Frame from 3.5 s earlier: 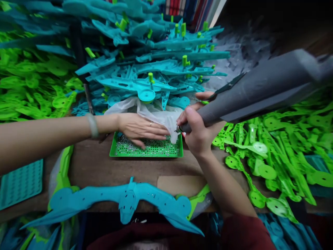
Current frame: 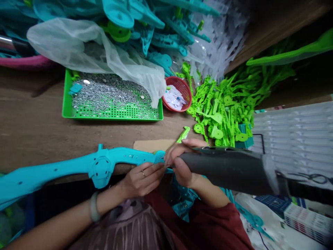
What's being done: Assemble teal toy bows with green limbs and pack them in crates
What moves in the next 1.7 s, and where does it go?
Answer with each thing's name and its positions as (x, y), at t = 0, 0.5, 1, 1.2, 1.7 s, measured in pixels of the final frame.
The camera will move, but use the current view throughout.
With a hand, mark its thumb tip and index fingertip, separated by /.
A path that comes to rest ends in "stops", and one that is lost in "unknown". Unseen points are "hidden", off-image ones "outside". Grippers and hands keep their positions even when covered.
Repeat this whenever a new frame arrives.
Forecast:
grey electric screwdriver: hidden (216, 180) (181, 61) (161, 69) (217, 60)
teal toy bow with green limbs: (101, 167) (102, 167) (109, 165) (111, 165) (106, 162)
left hand: (159, 180)/(163, 178) (159, 180)/(160, 181) (163, 176)/(165, 175) (163, 178)/(163, 177) (163, 174)/(163, 171)

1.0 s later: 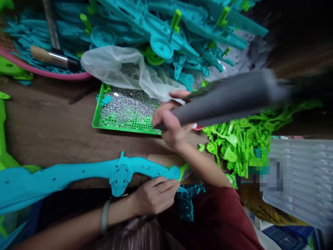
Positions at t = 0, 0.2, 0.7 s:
grey electric screwdriver: (221, 99) (195, 98) (278, 123)
right hand: (161, 108)/(169, 97) (147, 105)/(156, 93) (196, 127)/(196, 115)

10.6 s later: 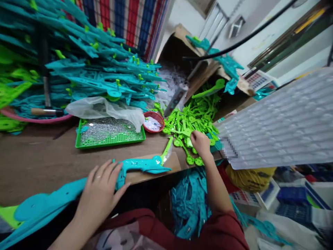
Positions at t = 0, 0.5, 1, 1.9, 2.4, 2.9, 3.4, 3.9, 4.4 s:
teal toy bow with green limbs: (107, 178) (111, 172) (114, 174) (127, 172) (124, 173) (121, 174) (117, 176) stops
small black-handled hammer: (45, 73) (45, 73) (23, 53) outside (40, 187) (98, 170) (175, 176) (185, 156) (184, 141)
left hand: (127, 184)/(122, 169) (133, 168)/(127, 160) (135, 163)/(132, 156) (140, 189)/(137, 169) unknown
right hand: (192, 137)/(190, 139) (181, 155)/(179, 153) outside/(1, 93) outside (45, 188)/(14, 188) (107, 178)/(83, 174) (178, 179)/(174, 165) (184, 154)/(181, 145) (161, 127)/(160, 127)

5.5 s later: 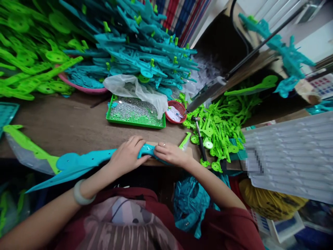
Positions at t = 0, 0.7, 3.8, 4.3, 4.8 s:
teal toy bow with green limbs: (133, 151) (123, 138) hidden hidden hidden
left hand: (148, 154)/(146, 144) (144, 149)/(145, 135) unknown
right hand: (157, 155)/(156, 154) (181, 150)/(179, 142) (193, 209)/(201, 200) (207, 206)/(202, 204) (200, 218)/(208, 216)

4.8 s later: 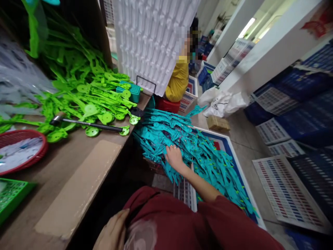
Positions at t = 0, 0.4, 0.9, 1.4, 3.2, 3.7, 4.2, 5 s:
teal bow body shell: hidden (173, 152) (177, 156) (137, 172) hidden hidden outside outside
left hand: (124, 224)/(132, 210) (135, 217)/(144, 206) (140, 203)/(139, 191) (103, 202)/(124, 188) unknown
right hand: (167, 152)/(168, 145) (169, 156)/(171, 146) (188, 158)/(178, 145) (151, 160)/(129, 152) unknown

